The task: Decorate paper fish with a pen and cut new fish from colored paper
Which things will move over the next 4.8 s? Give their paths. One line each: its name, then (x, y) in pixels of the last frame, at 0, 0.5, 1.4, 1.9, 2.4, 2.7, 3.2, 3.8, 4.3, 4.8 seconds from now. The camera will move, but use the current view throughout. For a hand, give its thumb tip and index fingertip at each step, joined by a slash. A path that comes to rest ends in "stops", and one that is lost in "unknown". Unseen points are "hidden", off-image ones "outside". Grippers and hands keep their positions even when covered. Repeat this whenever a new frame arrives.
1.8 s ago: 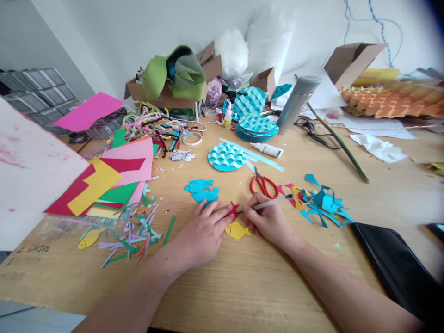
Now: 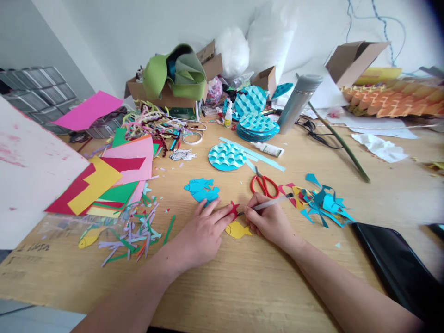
gray pen with black tip: (262, 205) (263, 205) (263, 206) (263, 206) (261, 217) (259, 222) (279, 212) (266, 219) (269, 221) (270, 202)
right hand: (242, 210)/(250, 212) (242, 210)/(250, 213) (243, 212)/(249, 214) (242, 212)/(250, 214) (244, 202)/(236, 198) (244, 205)/(239, 208) (264, 196)/(252, 191) (244, 206)/(238, 203) (245, 207)/(240, 207) (248, 201)/(250, 199)

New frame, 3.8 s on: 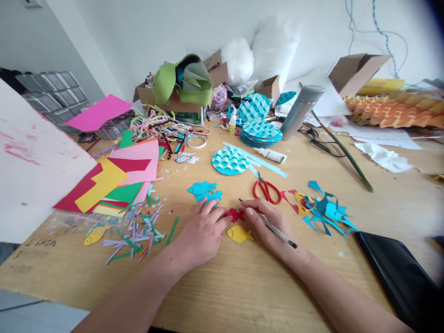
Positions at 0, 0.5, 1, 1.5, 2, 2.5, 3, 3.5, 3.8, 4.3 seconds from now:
gray pen with black tip: (268, 224) (272, 226) (272, 207) (269, 208) (273, 203) (269, 204) (266, 200) stops
right hand: (247, 210)/(241, 207) (248, 211)/(243, 211) (250, 205)/(253, 204) (248, 206)/(250, 208) (251, 201)/(255, 205) (247, 201)/(250, 206) (244, 204)/(252, 207) stops

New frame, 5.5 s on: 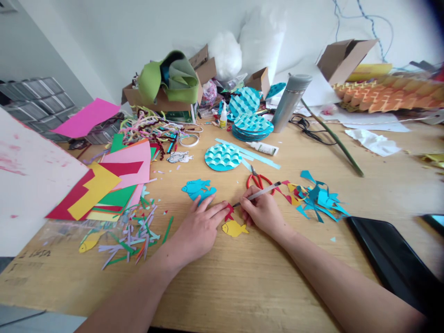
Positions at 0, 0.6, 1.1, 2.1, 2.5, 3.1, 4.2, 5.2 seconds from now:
gray pen with black tip: (257, 193) (257, 194) (256, 195) (256, 195) (256, 195) (256, 196) (267, 194) (249, 213)
red paper fish: (228, 212) (228, 212) (228, 211) (228, 212) (228, 212) (228, 212) (228, 212) (226, 202)
right hand: (239, 202)/(244, 203) (239, 204)/(244, 204) (241, 205)/(244, 204) (240, 205)/(244, 205) (240, 205)/(244, 205) (240, 205)/(243, 205) (250, 190)/(248, 192) (240, 205)/(234, 206)

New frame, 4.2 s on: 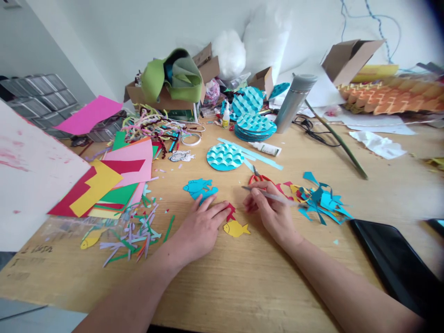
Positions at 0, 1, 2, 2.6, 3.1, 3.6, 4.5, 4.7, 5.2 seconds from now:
gray pen with black tip: (270, 195) (251, 213) (267, 206) (263, 240) (271, 216) (256, 226) (265, 205) stops
red paper fish: (230, 212) (228, 202) (229, 191) stops
yellow paper fish: (236, 228) (236, 228) (237, 225) (228, 216) (234, 220) (229, 212) stops
left hand: (216, 223)/(233, 209) (214, 224)/(229, 214) (232, 241)/(237, 230) (227, 228)/(231, 217) (228, 230)/(233, 226) (226, 227)/(230, 222) (230, 232)/(234, 220) (231, 233)/(234, 222) (233, 236)/(238, 222)
right hand: (252, 191)/(250, 192) (242, 206)/(236, 207) (254, 194)/(248, 195) (238, 226)/(230, 222) (250, 206)/(240, 199) (239, 215)/(233, 209) (241, 202)/(251, 207) (241, 203)/(253, 208) (238, 203)/(249, 208)

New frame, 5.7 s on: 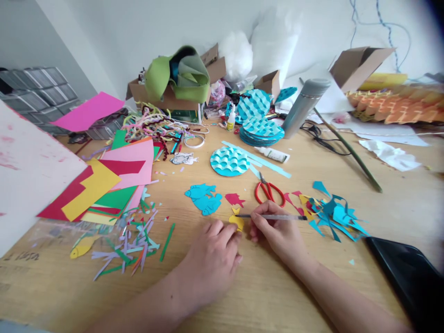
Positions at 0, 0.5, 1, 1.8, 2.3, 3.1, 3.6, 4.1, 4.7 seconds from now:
left hand: (242, 255)/(243, 238) (240, 253)/(241, 237) (235, 251)/(242, 241) (231, 255)/(242, 240) stops

